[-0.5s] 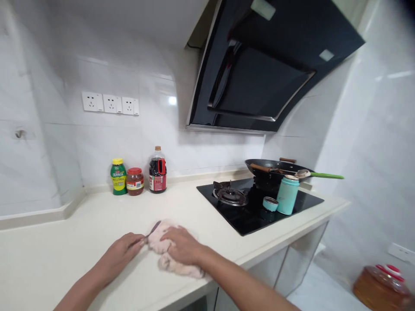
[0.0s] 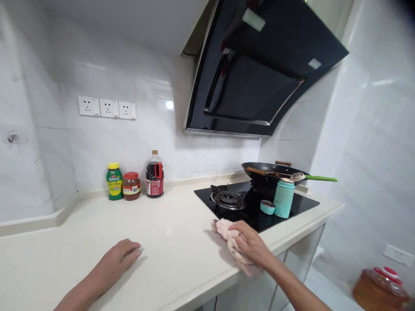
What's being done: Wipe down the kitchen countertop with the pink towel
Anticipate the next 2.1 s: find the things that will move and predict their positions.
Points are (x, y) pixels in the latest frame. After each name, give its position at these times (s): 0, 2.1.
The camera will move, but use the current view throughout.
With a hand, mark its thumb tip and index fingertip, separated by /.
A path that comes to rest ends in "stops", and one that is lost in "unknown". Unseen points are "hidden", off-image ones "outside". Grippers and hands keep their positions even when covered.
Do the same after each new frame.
pink towel: (232, 240) (283, 233)
left hand: (140, 249)/(143, 250) (150, 287)/(144, 277)
right hand: (239, 236)/(230, 229) (284, 227)/(282, 227)

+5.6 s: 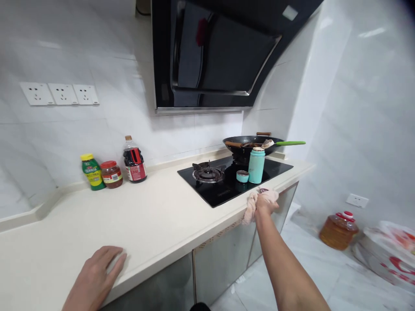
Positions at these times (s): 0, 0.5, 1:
pink towel: (259, 201) (195, 243) hidden
right hand: (264, 191)/(270, 194) (197, 230)/(217, 238) unknown

